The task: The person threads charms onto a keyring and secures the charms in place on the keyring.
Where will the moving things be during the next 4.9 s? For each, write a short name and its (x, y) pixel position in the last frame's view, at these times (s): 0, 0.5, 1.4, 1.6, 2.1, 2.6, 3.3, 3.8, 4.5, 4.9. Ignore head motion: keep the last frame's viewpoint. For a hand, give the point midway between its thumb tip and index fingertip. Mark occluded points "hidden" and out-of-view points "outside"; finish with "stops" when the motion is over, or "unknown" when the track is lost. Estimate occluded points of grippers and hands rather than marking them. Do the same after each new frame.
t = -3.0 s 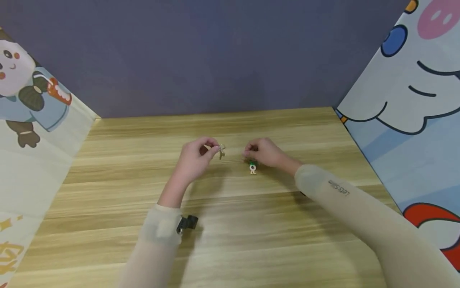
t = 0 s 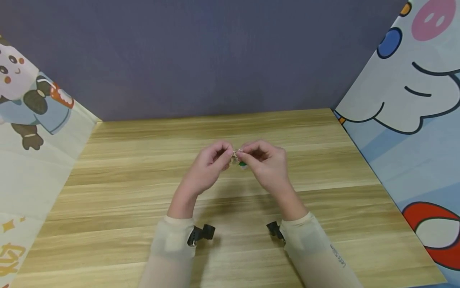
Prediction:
green and white charm keychain: (243, 163) (243, 166) (245, 168) (246, 169) (245, 166) (248, 163) (243, 164) (246, 164) (241, 153) (241, 152)
left hand: (236, 155) (235, 160) (233, 164) (233, 164) (238, 160) (237, 153) (231, 154) (236, 155) (235, 153) (233, 153)

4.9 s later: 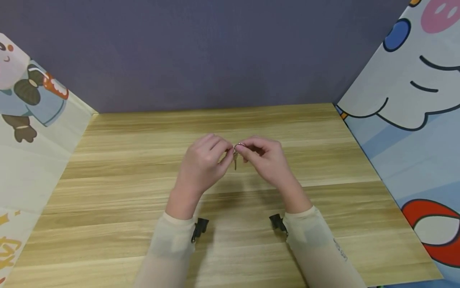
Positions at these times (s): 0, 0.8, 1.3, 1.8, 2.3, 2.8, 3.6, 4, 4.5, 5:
small silver keys on a ring: (235, 158) (234, 154) (235, 156) (236, 159) (236, 158) (237, 159) (232, 150) (232, 152) (228, 153) (221, 171)
green and white charm keychain: (240, 148) (240, 146) (240, 146) (241, 149) (241, 150) (248, 161) (247, 160) (246, 161) (253, 155) (247, 169)
left hand: (232, 149) (232, 148) (233, 148) (235, 151) (233, 152) (233, 151) (230, 145) (229, 143) (230, 153) (228, 174)
right hand: (239, 149) (240, 147) (240, 146) (239, 152) (240, 152) (242, 150) (240, 150) (239, 152) (247, 158) (244, 171)

